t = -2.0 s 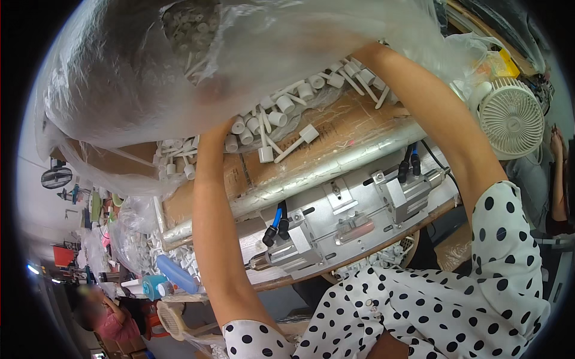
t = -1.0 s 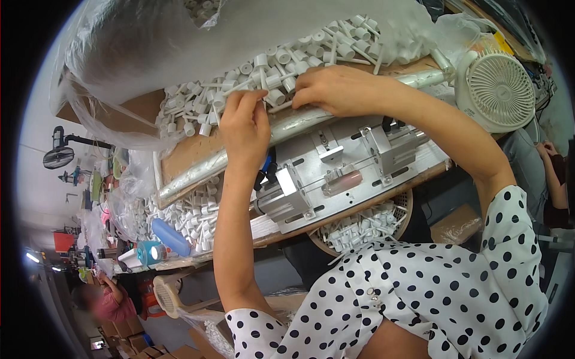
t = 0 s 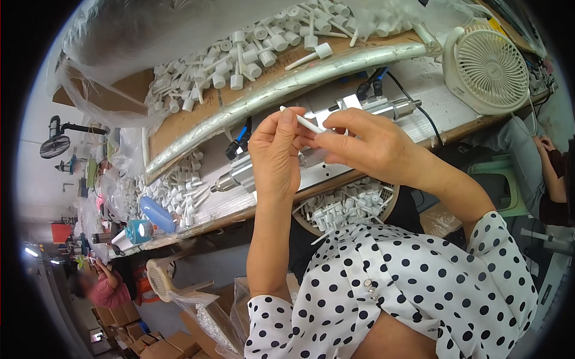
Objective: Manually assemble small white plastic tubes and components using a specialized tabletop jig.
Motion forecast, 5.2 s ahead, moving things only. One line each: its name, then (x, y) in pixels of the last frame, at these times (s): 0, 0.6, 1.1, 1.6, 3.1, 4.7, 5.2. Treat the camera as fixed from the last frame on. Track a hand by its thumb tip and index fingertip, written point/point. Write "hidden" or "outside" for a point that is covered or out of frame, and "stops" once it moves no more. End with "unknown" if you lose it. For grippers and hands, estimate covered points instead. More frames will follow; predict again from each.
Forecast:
white plastic capped tube: (306, 124) (314, 166) (320, 166) (330, 147) hidden hidden hidden
white plastic capped tube: (313, 56) (313, 56) (313, 56) (313, 56) (315, 139) hidden hidden
white plastic capped tube: hidden hidden hidden hidden (241, 62) (336, 195) hidden
white plastic capped tube: hidden hidden hidden hidden hidden (313, 139) (321, 169)
white plastic capped tube: hidden hidden hidden hidden hidden (239, 36) (282, 152)
left hand: (282, 113)/(299, 108) (283, 167)/(306, 149) (305, 177)/(314, 165) (308, 190)/(310, 185) (240, 75)/(233, 69) (254, 53)/(260, 42) (295, 159)/(284, 149)
right hand: (335, 156)/(327, 142) (321, 208)/(315, 185) (325, 210)/(317, 182) (330, 178)/(327, 159) (331, 177)/(334, 159) (328, 169)/(328, 161) (292, 97)/(278, 83)

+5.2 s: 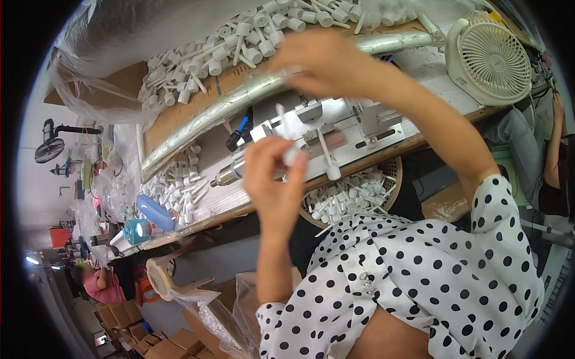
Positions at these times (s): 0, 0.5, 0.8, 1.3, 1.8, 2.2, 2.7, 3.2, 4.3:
white plastic capped tube: (288, 142) (316, 126) (326, 150) hidden hidden hidden hidden hidden hidden
white plastic capped tube: hidden (288, 45) (332, 133) (326, 153) hidden hidden hidden hidden hidden
white plastic capped tube: hidden hidden hidden (262, 68) (316, 125) (327, 150) hidden hidden hidden
white plastic capped tube: hidden hidden hidden hidden (287, 40) (341, 143) (314, 124) (341, 176) hidden
white plastic capped tube: hidden hidden hidden hidden hidden hidden (321, 25) (313, 156) hidden
left hand: (300, 149)/(289, 139) (341, 151)/(331, 140) (298, 89)/(286, 83) (276, 68)/(264, 59) (343, 152)/(333, 140) (310, 80)/(302, 71) (322, 35)/(307, 23) (322, 156)/(315, 138) (305, 36)/(311, 24)
right hand: (296, 85)/(282, 70) (292, 56)/(291, 45) (341, 154)/(333, 132) (329, 151)/(327, 138) (293, 40)/(292, 33) (352, 150)/(349, 138) (333, 156)/(334, 151) (321, 55)/(319, 45) (330, 165)/(330, 153)

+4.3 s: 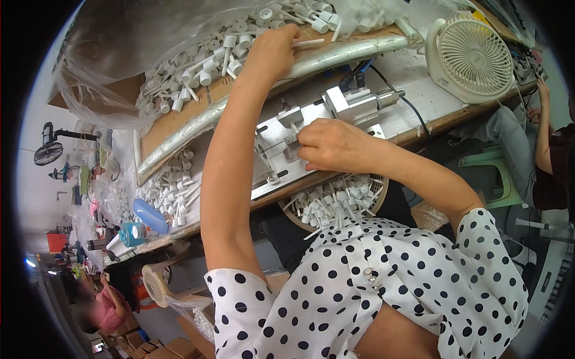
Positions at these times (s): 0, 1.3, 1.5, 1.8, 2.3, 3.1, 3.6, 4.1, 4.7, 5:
white plastic capped tube: (304, 43) (325, 178) hidden hidden hidden hidden hidden hidden hidden hidden
white plastic capped tube: hidden (305, 138) (300, 134) (295, 129) hidden hidden hidden hidden hidden hidden
white plastic capped tube: hidden hidden (223, 49) (233, 78) (298, 131) hidden hidden hidden hidden hidden
white plastic capped tube: hidden (302, 44) (302, 44) (302, 44) (296, 34) (296, 130) (308, 154) hidden hidden hidden
white plastic capped tube: hidden hidden hidden hidden (236, 74) (235, 72) (293, 144) (298, 128) hidden hidden
white plastic capped tube: hidden hidden hidden hidden hidden hidden hidden (310, 78) (297, 131) (308, 154)
white plastic capped tube: hidden hidden hidden hidden hidden hidden hidden hidden (208, 68) (261, 131)
left hand: (288, 46)/(294, 34) (259, 74)/(251, 69) (249, 59)/(238, 55) (244, 75)/(237, 73) (321, 153)/(312, 143) (250, 68)/(233, 67) (315, 166)/(305, 152) (321, 158)/(312, 142) (220, 68)/(203, 66) (278, 147)/(262, 132)
right hand: (312, 168)/(311, 155) (317, 168)/(316, 147) (312, 169)/(312, 153) (308, 163)/(306, 146) (311, 38)/(290, 34) (308, 169)/(311, 152) (273, 36)/(266, 30) (315, 99)/(314, 79) (313, 167)/(310, 152) (276, 63)/(272, 51)

